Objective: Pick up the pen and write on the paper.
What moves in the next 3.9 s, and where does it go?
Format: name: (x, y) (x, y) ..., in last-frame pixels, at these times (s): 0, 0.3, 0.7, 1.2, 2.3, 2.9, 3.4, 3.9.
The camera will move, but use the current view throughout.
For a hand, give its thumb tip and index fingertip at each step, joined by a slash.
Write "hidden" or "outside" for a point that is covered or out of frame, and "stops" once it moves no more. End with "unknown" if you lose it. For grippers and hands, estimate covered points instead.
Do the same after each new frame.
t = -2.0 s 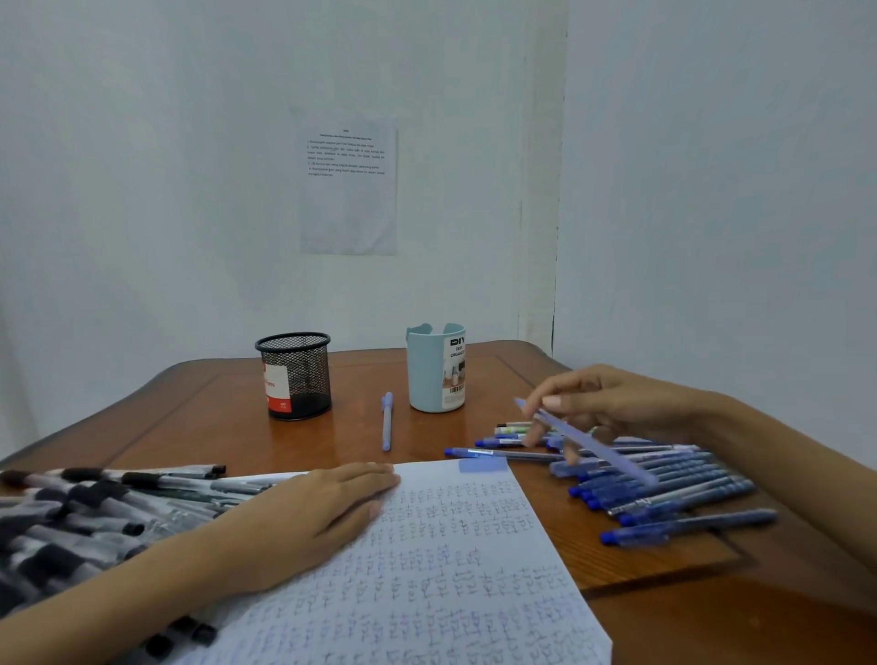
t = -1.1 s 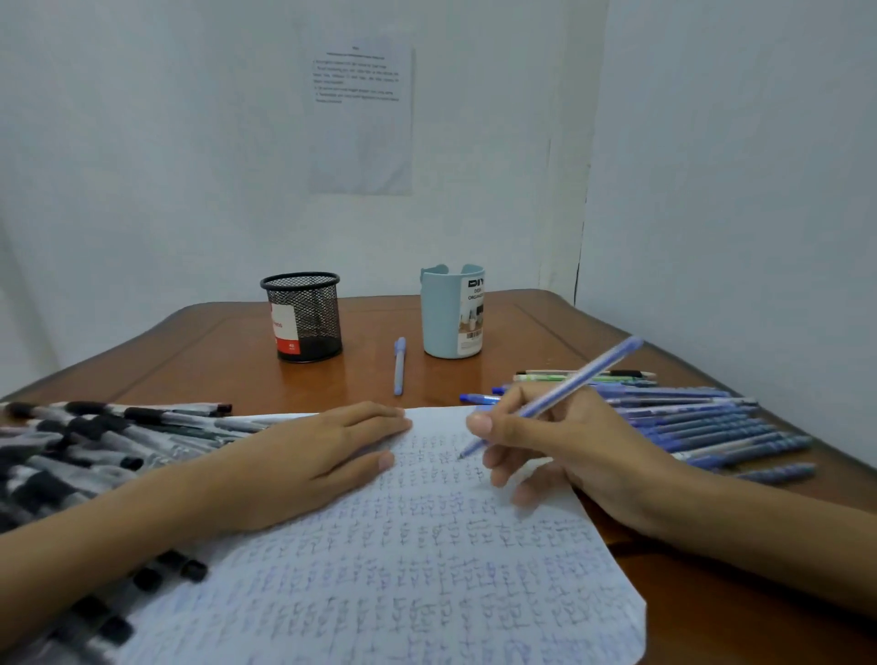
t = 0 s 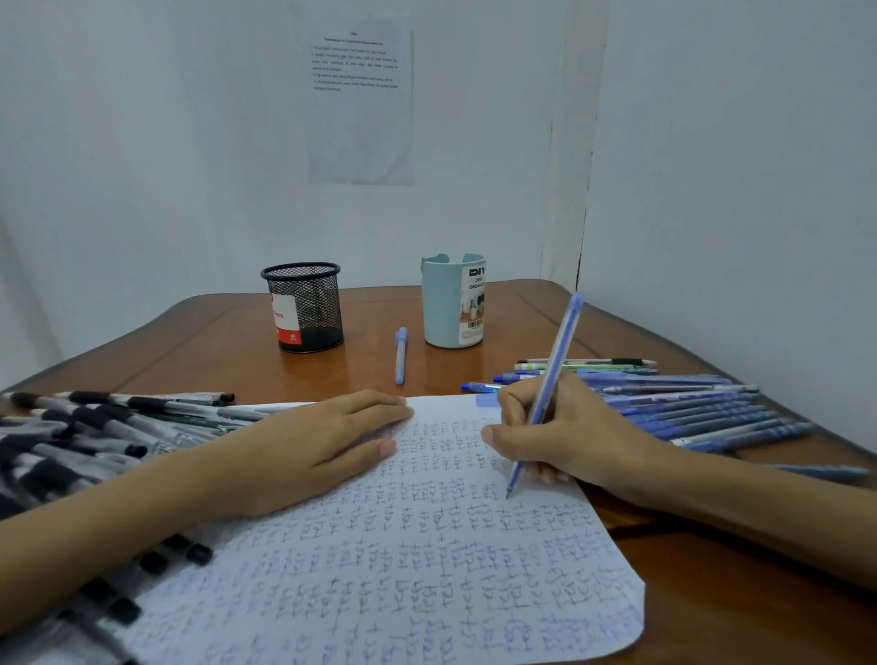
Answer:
light blue stick pen: (545, 392) (547, 390) (550, 384) (553, 384) (599, 344) (555, 375) (542, 388) (532, 398)
translucent blue pen cap: (488, 400) (488, 400) (488, 400) (488, 400) (500, 405) (417, 389) (425, 419) (447, 424)
left hand: (395, 443)/(429, 407) (397, 442)/(430, 405) (396, 443)/(428, 406) (399, 442)/(428, 406) (504, 408)/(515, 390) (410, 396)/(420, 389) (419, 425)/(431, 418) (433, 419)/(462, 422)
right hand: (472, 425)/(523, 441) (473, 421)/(524, 440) (481, 420)/(524, 436) (483, 417)/(524, 431) (536, 348)/(545, 341) (480, 388)/(493, 381) (479, 410)/(482, 400) (463, 422)/(473, 409)

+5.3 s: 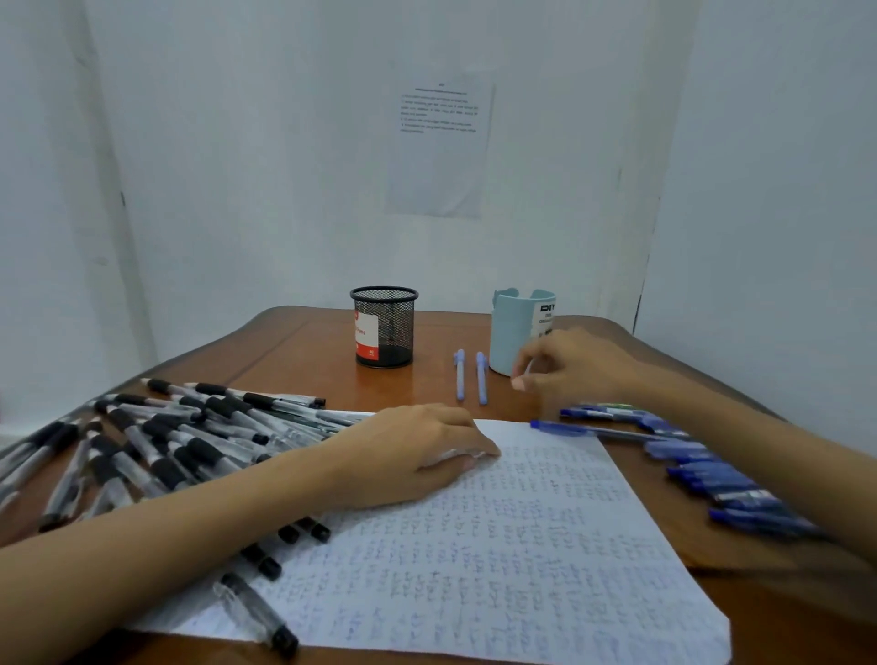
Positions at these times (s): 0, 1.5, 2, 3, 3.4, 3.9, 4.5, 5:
blue click pen: (603, 433) (622, 398) (631, 415) (611, 422) (612, 419) (616, 412) (630, 407) (628, 417)
right hand: (507, 378)/(508, 377) (603, 350)/(559, 389) (562, 396)/(543, 421) (546, 438)/(597, 471) (551, 436)/(597, 466) (551, 429)/(596, 463) (596, 360)/(603, 455) (590, 382)/(576, 375)

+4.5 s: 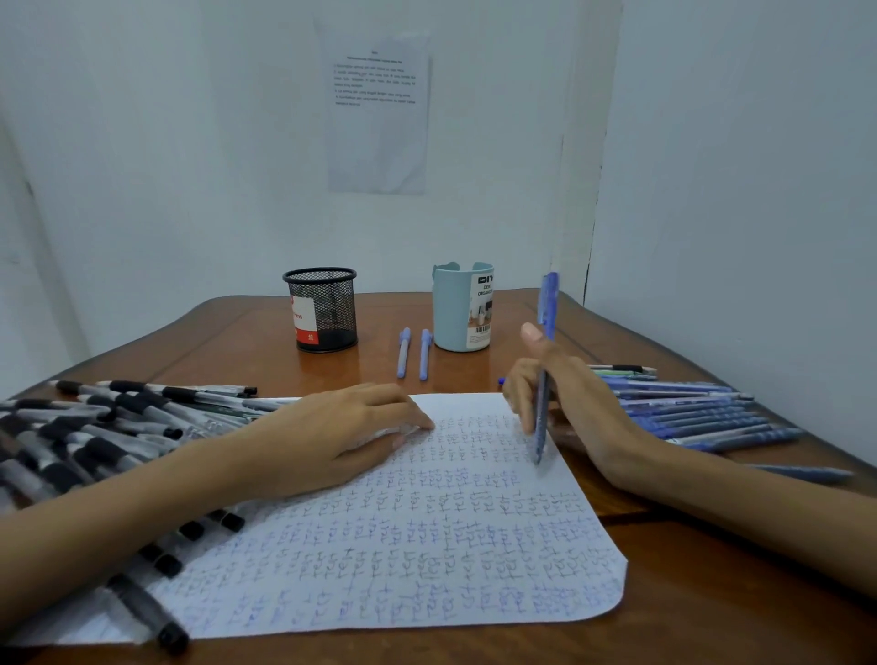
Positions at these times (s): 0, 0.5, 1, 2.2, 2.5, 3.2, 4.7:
blue click pen: (544, 367) (551, 379) (536, 373) (424, 350) stops
blue click pen: hidden (520, 379) (520, 379) (520, 379) (540, 379) (536, 311) (561, 378)
right hand: (513, 325)/(522, 417) (516, 348)/(502, 343) (509, 333)/(493, 364) (469, 324)/(471, 329) (518, 378)/(516, 371) (531, 262)/(532, 216) (487, 364)/(486, 389)

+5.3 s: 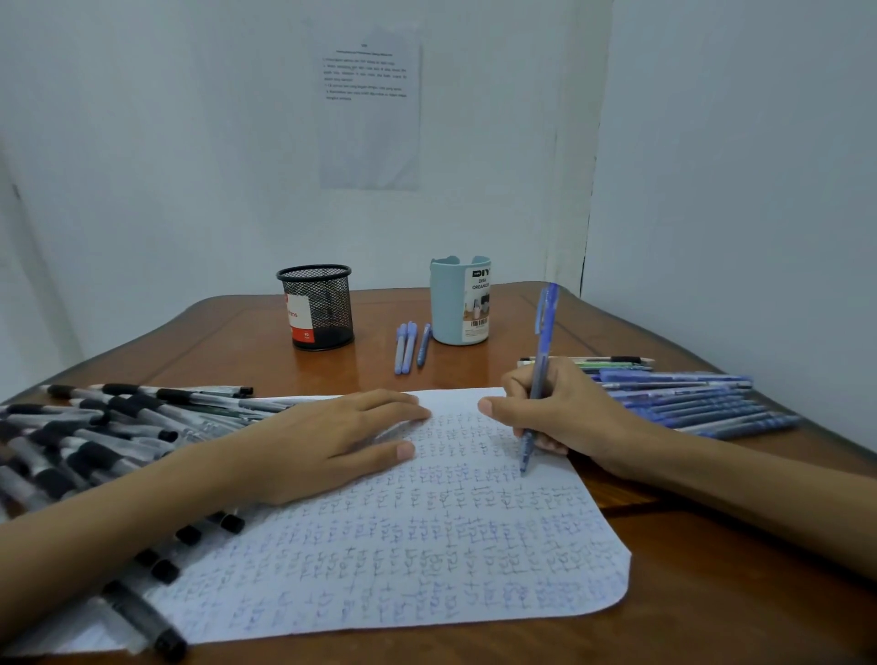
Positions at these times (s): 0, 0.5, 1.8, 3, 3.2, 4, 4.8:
blue click pen: (539, 378) (542, 375) (551, 355) (469, 354) (450, 363) (437, 354) (437, 354)
blue click pen with white label: (541, 372) (541, 372) (541, 372) (541, 372) (541, 372) (541, 372) (559, 371)
left hand: (417, 448)/(447, 407) (419, 446)/(446, 408) (418, 445)/(445, 407) (422, 446)/(443, 409) (418, 444)/(423, 401) stops
right hand: (475, 399)/(525, 421) (488, 397)/(530, 415) (515, 312)/(535, 394) (449, 334)/(462, 336) (431, 345)/(448, 344) (514, 331)/(493, 342) (534, 362)/(531, 357)

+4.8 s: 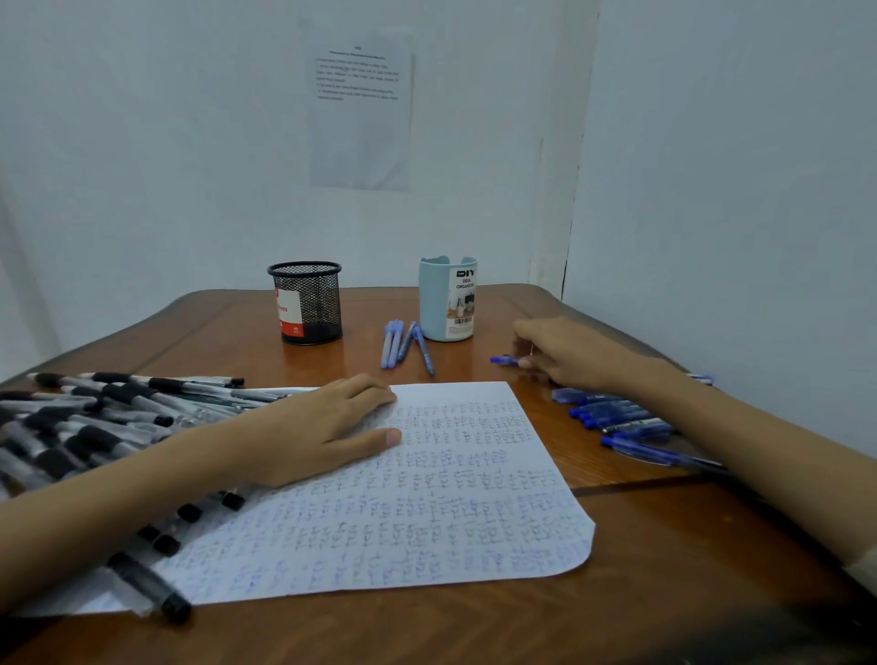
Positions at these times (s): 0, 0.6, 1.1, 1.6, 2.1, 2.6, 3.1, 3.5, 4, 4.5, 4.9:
blue click pen with white label: (537, 363) (528, 314) (562, 321) (551, 357) (530, 365) (528, 368) (529, 368) (530, 363) (531, 359) (538, 362) (543, 367)
right hand: (516, 358)/(513, 354) (525, 266)/(517, 236) (558, 292)/(572, 305) (485, 352)/(475, 364) (463, 388)/(514, 411) (477, 401)/(519, 413) (475, 395)/(516, 415) (481, 391)/(518, 408) (475, 387)/(516, 408) (485, 344)/(493, 324) (499, 346)/(475, 335)

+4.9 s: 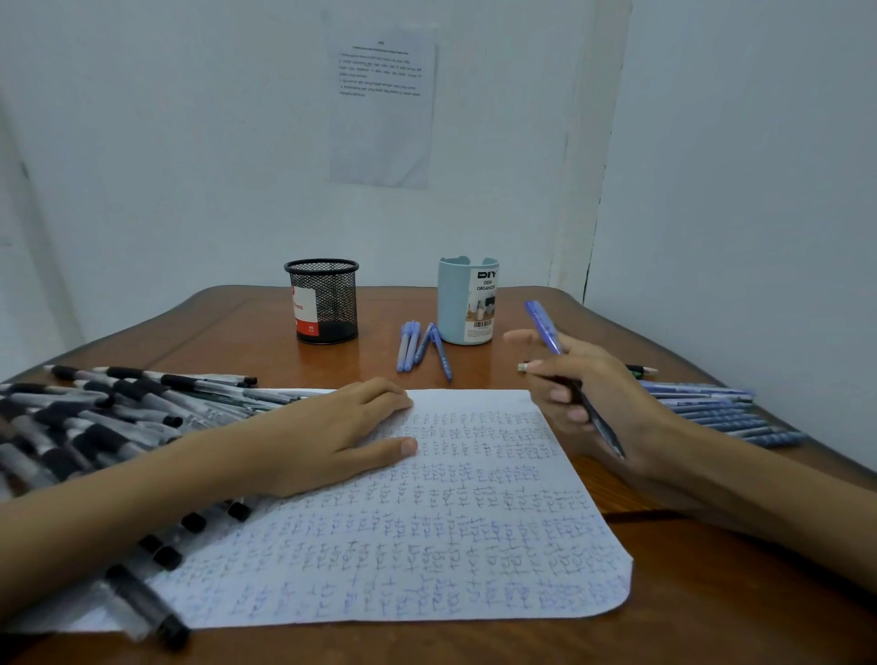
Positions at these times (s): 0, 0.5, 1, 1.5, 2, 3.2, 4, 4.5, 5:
blue click pen with white label: (574, 378) (570, 370) (441, 343) (429, 353) stops
light blue stick pen: (643, 406) (643, 406) (643, 406) (643, 406) (643, 406) (553, 379) (535, 437) (590, 409) (595, 380)
translucent blue pen cap: (597, 407) (597, 407) (597, 407) (597, 407) (597, 407) (489, 365) (459, 432) (431, 434) (420, 426)
left hand: (423, 439)/(432, 396) (422, 441)/(432, 396) (421, 441)/(425, 395) (421, 440)/(425, 399) (424, 440)/(431, 396) (420, 441)/(429, 397) (436, 423)/(455, 401) (435, 440)/(439, 430) (416, 427)/(434, 410)
right hand: (523, 353)/(497, 341) (536, 316)/(519, 357) (429, 328)/(435, 336) (442, 315)/(450, 310) (637, 381)/(615, 376) (484, 363)/(466, 343) (483, 437)/(483, 407) (525, 365)/(503, 369) (503, 362)/(509, 402)

